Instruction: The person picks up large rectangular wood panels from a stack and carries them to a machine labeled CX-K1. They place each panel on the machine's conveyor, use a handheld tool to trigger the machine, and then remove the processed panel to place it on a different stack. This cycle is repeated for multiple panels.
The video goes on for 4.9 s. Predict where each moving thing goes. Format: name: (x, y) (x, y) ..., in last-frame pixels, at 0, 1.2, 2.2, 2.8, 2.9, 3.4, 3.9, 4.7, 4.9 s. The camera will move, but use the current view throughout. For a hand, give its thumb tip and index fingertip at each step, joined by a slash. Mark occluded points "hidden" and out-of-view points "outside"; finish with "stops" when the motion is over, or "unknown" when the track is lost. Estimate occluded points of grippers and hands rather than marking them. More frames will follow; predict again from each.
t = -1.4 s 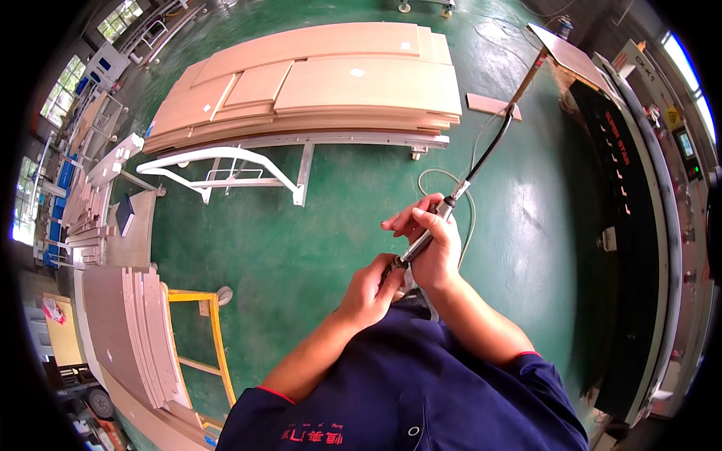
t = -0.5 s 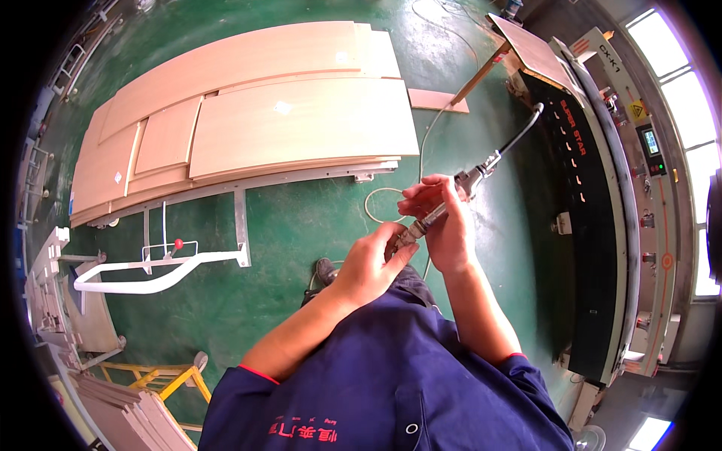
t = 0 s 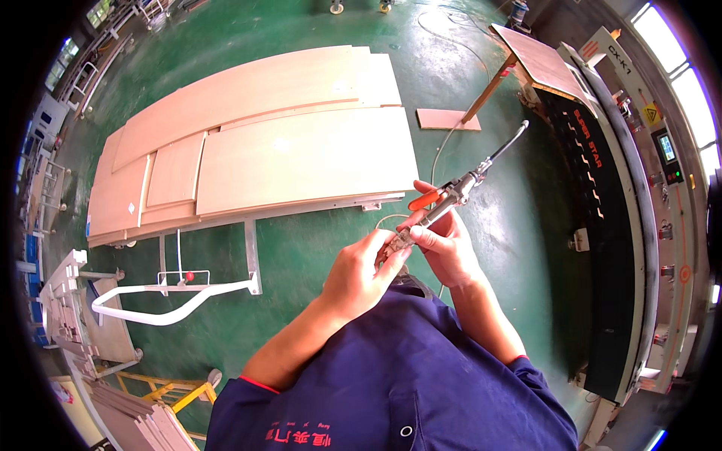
air blow gun with long nozzle and hose: (456, 194) (433, 272) (470, 200) (392, 147) (385, 136) (384, 142) (386, 138) (451, 162) (459, 161)
long wood panel with white label: (230, 96) (230, 96) (230, 96) (230, 96) (230, 96) (250, 101) (252, 98) (254, 158) (260, 171)
left hand: (407, 252)/(397, 245) (311, 194)/(317, 205) (314, 238)/(318, 245) (252, 144)/(256, 150) (227, 136)/(231, 142) (214, 136)/(215, 142) (209, 139)/(210, 137) (261, 198)/(260, 202) (277, 209)/(278, 213)
right hand: (413, 231)/(418, 187) (442, 284)/(449, 282) (461, 199)/(461, 210) (380, 145)/(384, 159) (373, 136)/(377, 149) (372, 141)/(374, 154) (375, 136)/(376, 148) (440, 161)/(442, 167) (443, 160)/(445, 167)

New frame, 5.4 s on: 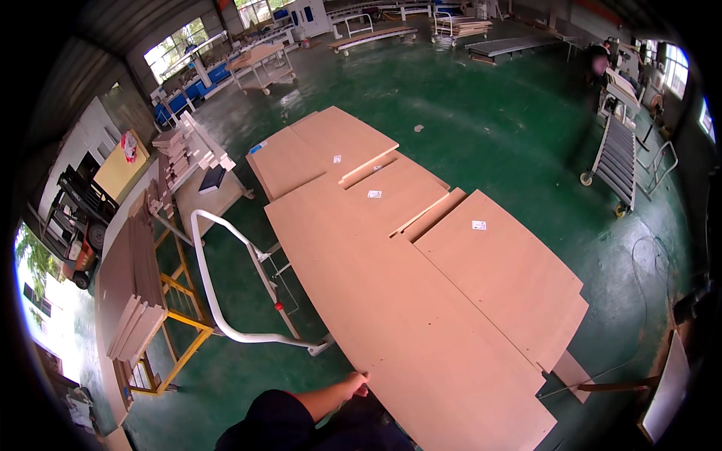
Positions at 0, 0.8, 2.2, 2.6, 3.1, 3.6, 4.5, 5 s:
long wood panel with white label: (400, 324) (401, 332) outside hidden hidden hidden hidden hidden
left hand: (370, 372)/(371, 380) (319, 315)/(338, 313) (560, 421)/(570, 417) (610, 418)/(611, 417) (621, 426)/(621, 425) (624, 443)/(626, 437) unknown
right hand: (520, 445)/outside outside unknown

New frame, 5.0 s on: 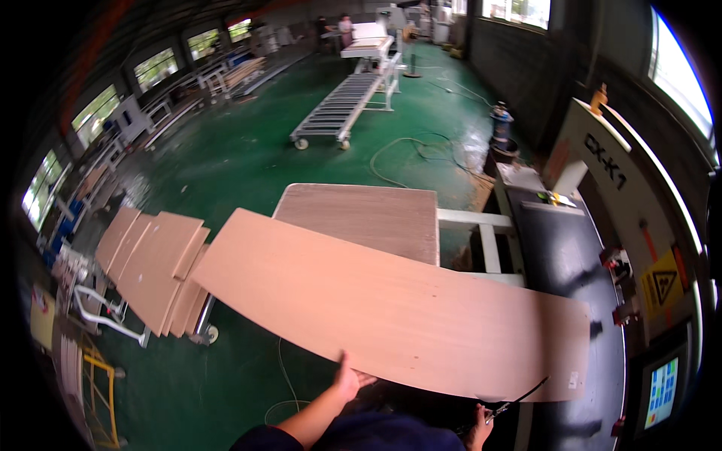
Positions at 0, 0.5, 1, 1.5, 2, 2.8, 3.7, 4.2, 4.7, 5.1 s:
air blow gun with long nozzle and hose: (492, 414) (511, 386) (518, 373) (531, 356) (539, 349) (543, 346) (549, 350) (591, 322) (619, 267) (617, 259)
long wood panel with white label: (400, 322) (417, 309) (421, 300) (438, 304) (449, 304) (459, 294) (455, 297) (459, 300) (462, 303) (466, 299)
left hand: (344, 351)/(365, 356) (329, 342)/(339, 349) (361, 349)/(351, 312) (389, 358)/(378, 320) (409, 359)/(396, 318) (418, 352)/(406, 316) (425, 355)/(408, 322) (451, 341)/(450, 315) stops
right hand: (483, 406)/(476, 409) (497, 382)/(502, 385) (506, 372)/(518, 364) (512, 364)/(520, 359) (529, 353)/(542, 345) (533, 354)/(549, 344) (536, 352)/(547, 347) (585, 318)/(578, 327) (613, 261)/(607, 270) (611, 255)/(606, 263)

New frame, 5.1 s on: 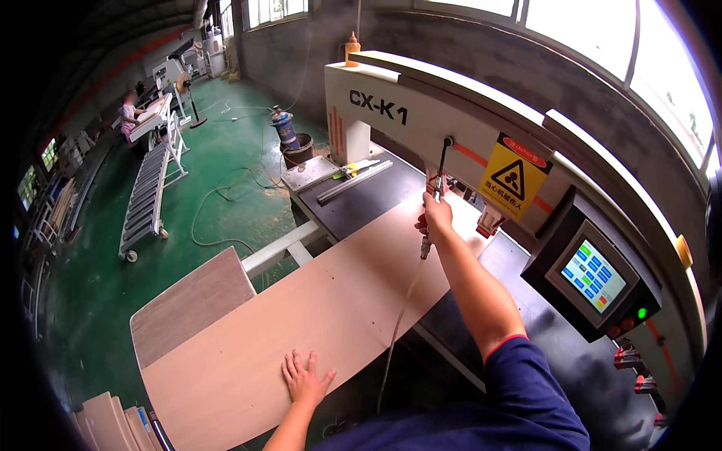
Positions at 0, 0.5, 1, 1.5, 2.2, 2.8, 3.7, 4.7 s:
air blow gun with long nozzle and hose: (437, 192) (438, 190) (420, 220) (457, 327) (451, 379) (447, 367) stops
long wood panel with white label: (333, 311) (332, 311) (324, 322) (327, 343) stops
left hand: (333, 373)/(311, 353) (334, 373)/(313, 353) (332, 372)/(310, 352) (330, 373)/(311, 352) outside unknown
right hand: (425, 194)/(426, 203) (424, 188)/(423, 201) (408, 222)/(408, 235) (448, 323)/(444, 336) (445, 365)/(445, 377) (438, 363)/(438, 374) (441, 373)/(441, 379) (440, 367)/(441, 382)

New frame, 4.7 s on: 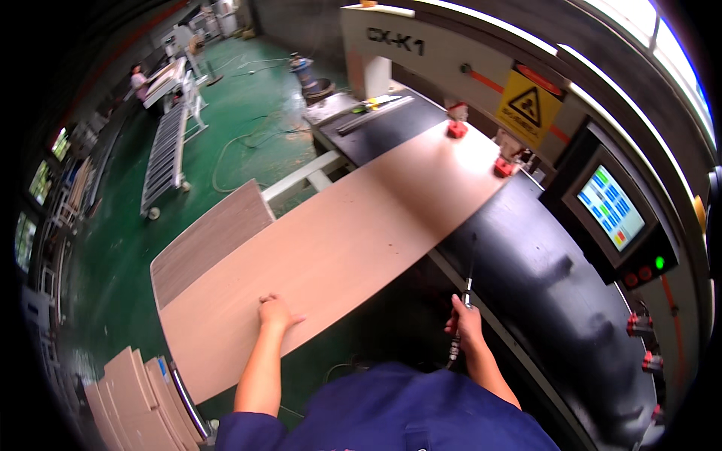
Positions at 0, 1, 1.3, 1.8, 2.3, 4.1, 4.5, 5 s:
air blow gun with long nozzle and hose: (466, 300) (461, 304) (462, 307) (466, 304) (464, 303) (476, 290) (486, 287) (351, 355)
left hand: (303, 321)/(269, 294) (305, 320)/(270, 292) (304, 319)/(269, 293) (302, 319)/(269, 293) (303, 319)/(270, 292) (303, 319)/(268, 293) (301, 328)/(283, 318) (295, 358)/(307, 360)
right hand: (455, 296)/(455, 312) (449, 299)/(452, 315) (450, 303)/(451, 318) (456, 298)/(455, 314) (453, 297)/(453, 313) (465, 285)/(465, 301) (472, 283)/(471, 298) (345, 365)/(357, 366)

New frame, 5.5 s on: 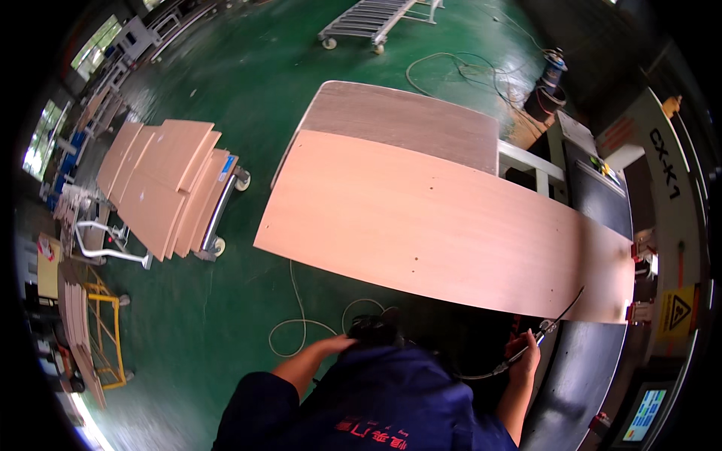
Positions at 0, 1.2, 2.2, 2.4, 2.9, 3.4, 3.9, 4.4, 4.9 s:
air blow gun with long nozzle and hose: (540, 333) (530, 313) (499, 338) (544, 370) (549, 417) (503, 444) outside (402, 437) (347, 441)
long wood panel with white label: (451, 228) (447, 216) (493, 249) (494, 252) (477, 297) (432, 302) (401, 374) (357, 348) (306, 376)
left hand: (355, 341)/(348, 341) (391, 259)/(401, 271) (465, 300)/(471, 306) (459, 300)/(465, 303) (412, 317)/(419, 314) (414, 394)/(422, 396) (343, 430)/(349, 422) (263, 413)/(269, 407) (265, 435)/(281, 423)
right hand: (530, 329)/(522, 336) (524, 304)/(520, 304) (491, 333)/(487, 333) (537, 361)/(531, 366) (541, 414)/(538, 414) (491, 446)/(488, 448) outside (384, 444)/(393, 441) (335, 443)/(342, 443)

